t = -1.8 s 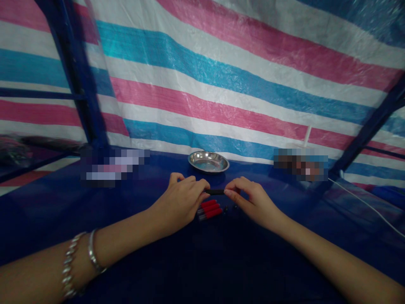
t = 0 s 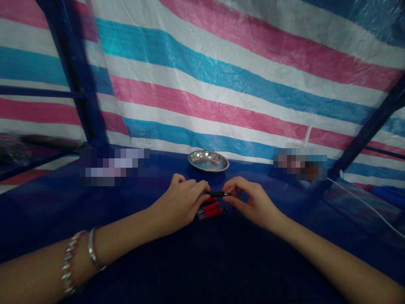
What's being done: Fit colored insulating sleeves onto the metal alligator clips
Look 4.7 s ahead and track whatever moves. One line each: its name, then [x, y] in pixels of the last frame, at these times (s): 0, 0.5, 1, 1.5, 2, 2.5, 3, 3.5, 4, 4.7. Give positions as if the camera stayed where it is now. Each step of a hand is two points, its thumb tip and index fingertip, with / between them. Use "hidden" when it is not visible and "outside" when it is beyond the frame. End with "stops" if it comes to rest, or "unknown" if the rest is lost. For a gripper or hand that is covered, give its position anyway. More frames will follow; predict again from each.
black-sleeved pen-like piece: [216, 194] [216, 193] [216, 194] [216, 194] [209, 184] [203, 190] [202, 193] stops
left hand: [208, 195]/[209, 195] [207, 195]/[209, 195] [207, 196]/[209, 196] [208, 196]/[209, 196] [201, 188]/[202, 186] [197, 192]/[196, 193] [198, 192]/[196, 194] [193, 186]/[196, 181] [191, 187]/[191, 185] [201, 195]/[195, 196]
right hand: [226, 199]/[224, 194] [228, 195]/[223, 190] [226, 198]/[223, 192] [228, 196]/[224, 193] [230, 193]/[225, 193] [230, 198]/[225, 199] [230, 202]/[225, 204] stops

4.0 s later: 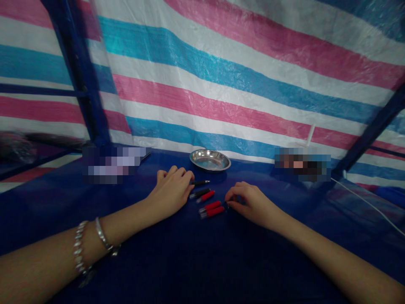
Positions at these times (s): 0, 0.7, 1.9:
black-sleeved pen-like piece: [202, 193] [205, 192] [212, 195]
left hand: [193, 185]/[193, 183] [202, 193]/[197, 194] [205, 197]/[201, 199]

